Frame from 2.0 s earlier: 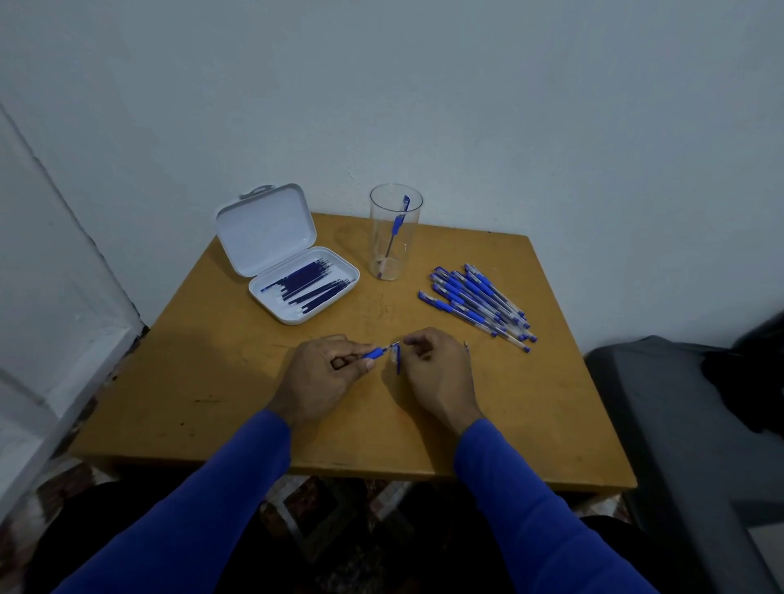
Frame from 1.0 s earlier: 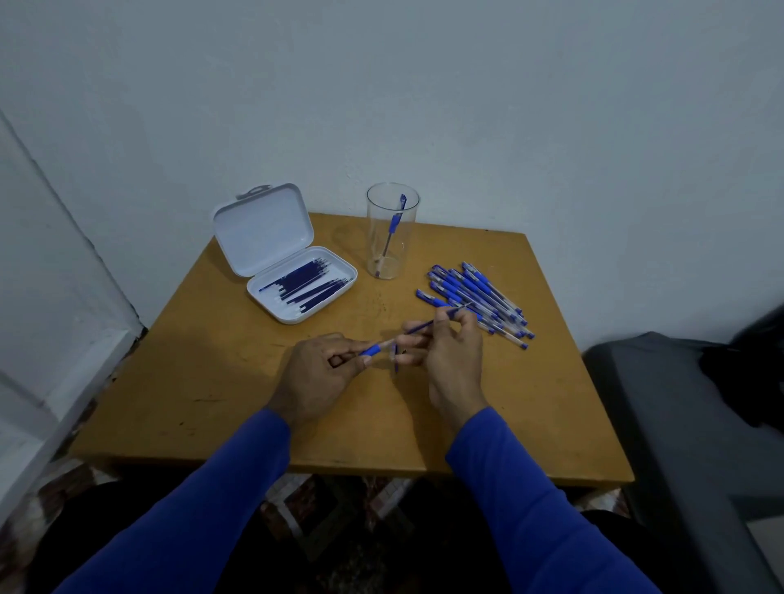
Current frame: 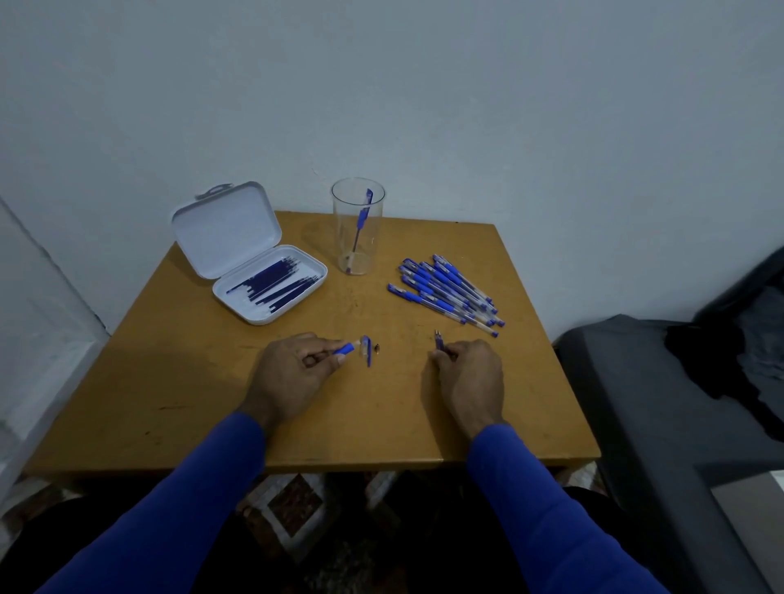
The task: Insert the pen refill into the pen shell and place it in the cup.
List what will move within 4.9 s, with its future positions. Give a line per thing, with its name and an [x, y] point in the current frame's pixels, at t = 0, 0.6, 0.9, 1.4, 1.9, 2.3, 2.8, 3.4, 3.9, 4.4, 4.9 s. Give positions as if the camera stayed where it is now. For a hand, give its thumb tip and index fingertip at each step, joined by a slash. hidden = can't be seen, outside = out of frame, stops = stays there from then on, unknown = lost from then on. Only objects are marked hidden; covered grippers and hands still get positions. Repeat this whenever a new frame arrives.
clear pen shell with blue grip: [323, 356] [321, 348] [279, 333] [196, 325] [198, 331] [198, 330] [277, 346] [327, 354] stops
blue ink refill: hidden hidden hidden hidden hidden [253, 283] [328, 294] [404, 302] [376, 320] [360, 335] [359, 335]
left hand: [340, 356]/[344, 337] [338, 348]/[342, 329] [297, 332]/[301, 312] [215, 318]/[216, 306] [216, 324]/[214, 313] [218, 323]/[218, 312] [300, 343]/[299, 327] [347, 350]/[352, 334] [344, 351]/[348, 332] stops
right hand: [438, 347]/[444, 344] [428, 336]/[433, 346] [351, 308]/[357, 299] [284, 291]/[273, 293] [272, 294]/[264, 291] [266, 283]/[255, 274] [325, 307]/[323, 305] [387, 310]/[383, 316] [379, 306]/[376, 322] [387, 339]/[377, 330] [381, 330]/[376, 329]

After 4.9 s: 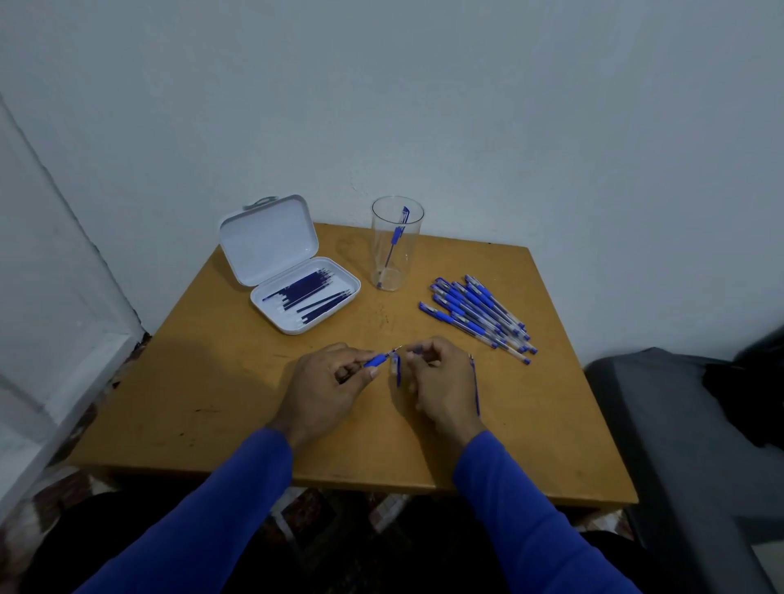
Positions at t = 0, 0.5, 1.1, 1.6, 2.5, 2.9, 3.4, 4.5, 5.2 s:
clear pen cap with blue clip: [397, 370] [397, 370] [397, 370] [397, 370] [397, 370] [397, 370] [397, 370] [397, 370] [421, 356]
right hand: [413, 350]/[408, 347] [401, 358]/[395, 355] [399, 365]/[390, 355] [396, 358]/[393, 358] [398, 368]/[389, 357] [398, 348]/[392, 383] [401, 367]/[398, 360] [394, 368]/[390, 374] [403, 361]/[411, 350]

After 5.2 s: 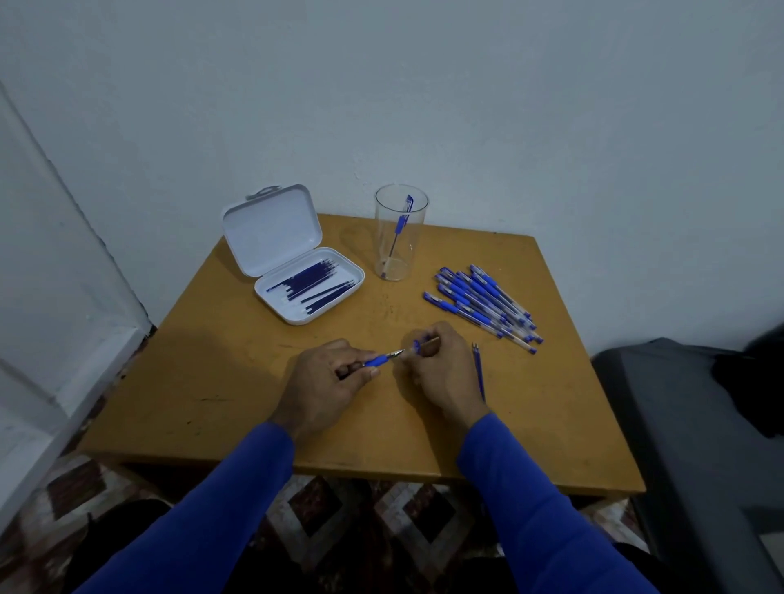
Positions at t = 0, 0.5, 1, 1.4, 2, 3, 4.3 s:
clear pen shell with blue grip: [353, 367] [354, 368] [355, 370] [356, 370] [388, 333] [395, 204] [395, 240]
clear pen cap with blue clip: [425, 344] [415, 354] [401, 358] [399, 360] [425, 297] [408, 160] [409, 206]
left hand: [374, 367]/[379, 347] [374, 368]/[379, 348] [374, 369]/[381, 348] [374, 369]/[381, 350] [379, 353]/[380, 320] [408, 317]/[405, 296] [423, 326]/[423, 308]
right hand: [407, 350]/[415, 340] [414, 345]/[426, 343] [411, 348]/[415, 352] [408, 351]/[412, 356] [418, 301]/[421, 286] [408, 161]/[402, 152] [461, 309]/[452, 310]

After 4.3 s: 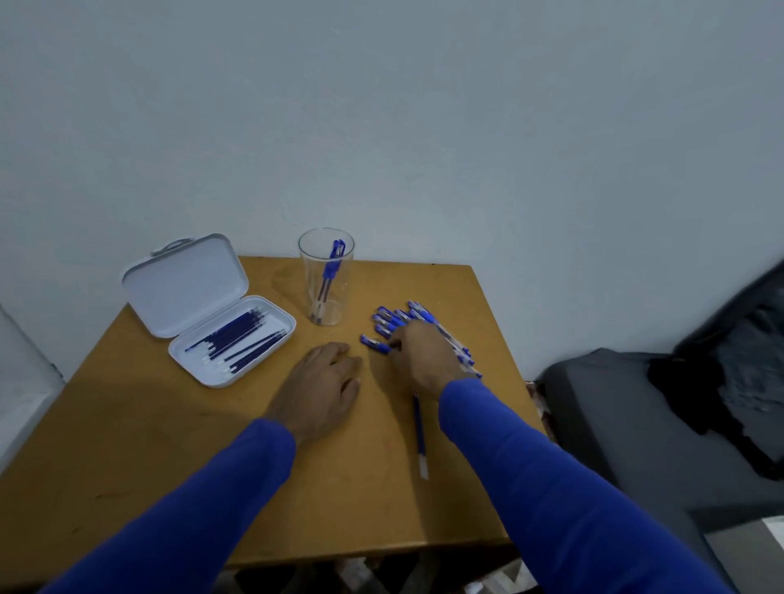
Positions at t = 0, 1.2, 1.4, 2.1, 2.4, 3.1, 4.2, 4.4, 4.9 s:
clear pen shell with blue grip: [394, 352] [355, 374] [311, 409] [277, 435] [275, 435] [276, 437] [264, 441] stops
clear pen cap with blue clip: [371, 343] [339, 330] [329, 353] [321, 414] [319, 413] [319, 418] [314, 422] stops
left hand: [358, 374]/[359, 353] [329, 381]/[333, 364] [302, 384]/[311, 373] [296, 429]/[303, 423] [298, 427]/[306, 429] [297, 426]/[307, 433] [287, 427]/[295, 406] [288, 429]/[295, 408] [289, 435]/[298, 413]
right hand: [399, 351]/[391, 352] [347, 354]/[356, 335] [312, 384]/[325, 341] [312, 419]/[311, 409] [314, 416]/[310, 407] [318, 416]/[312, 411] [325, 402]/[331, 391] [334, 392]/[332, 409] [316, 415]/[313, 425]

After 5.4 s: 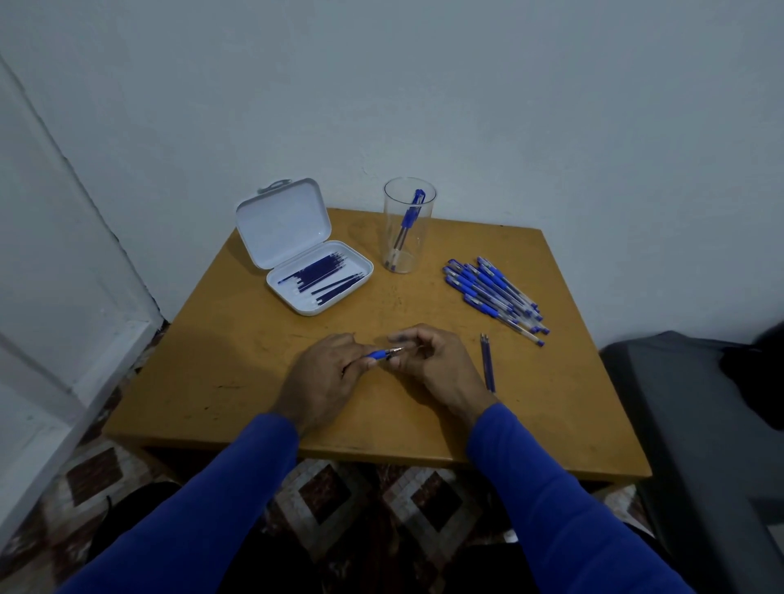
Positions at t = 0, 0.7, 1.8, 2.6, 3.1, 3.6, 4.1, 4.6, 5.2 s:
blue ink refill: hidden hidden hidden hidden [405, 335] [454, 347] [480, 349] [485, 346] [482, 354]
right hand: [392, 355]/[389, 341] [393, 354]/[389, 341] [405, 350]/[407, 344] [395, 340]/[390, 341] [404, 336]/[399, 326] [461, 316]/[471, 312] [474, 342]/[484, 344] [482, 341]/[489, 338] [476, 334]/[480, 340]

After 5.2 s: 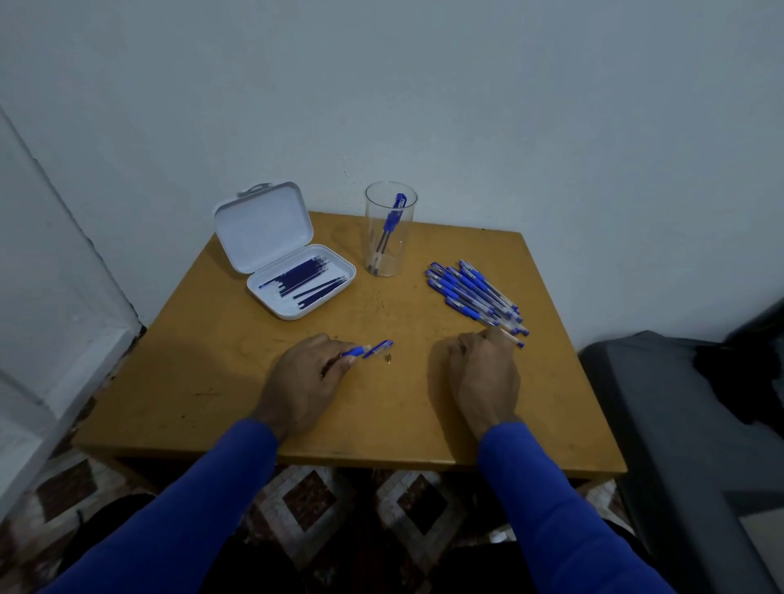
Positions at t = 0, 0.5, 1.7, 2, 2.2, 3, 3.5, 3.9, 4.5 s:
clear pen shell with blue grip: [333, 360] [274, 331] [228, 331] [271, 341] [305, 346] [345, 359] stops
blue ink refill: hidden hidden [285, 286] [329, 313] [357, 311] [417, 318] [421, 318] [400, 328] [383, 343]
left hand: [351, 352]/[358, 341] [292, 325]/[294, 313] [244, 320]/[248, 313] [291, 331]/[296, 320] [323, 340]/[327, 329] [364, 349]/[371, 340] stops
right hand: [458, 336]/[461, 342] [346, 299]/[342, 298] [301, 279]/[289, 270] [332, 292]/[316, 299] [358, 314]/[350, 313] [405, 321]/[401, 327] [403, 322]/[398, 328] [406, 314]/[403, 326] [398, 343]/[392, 340]

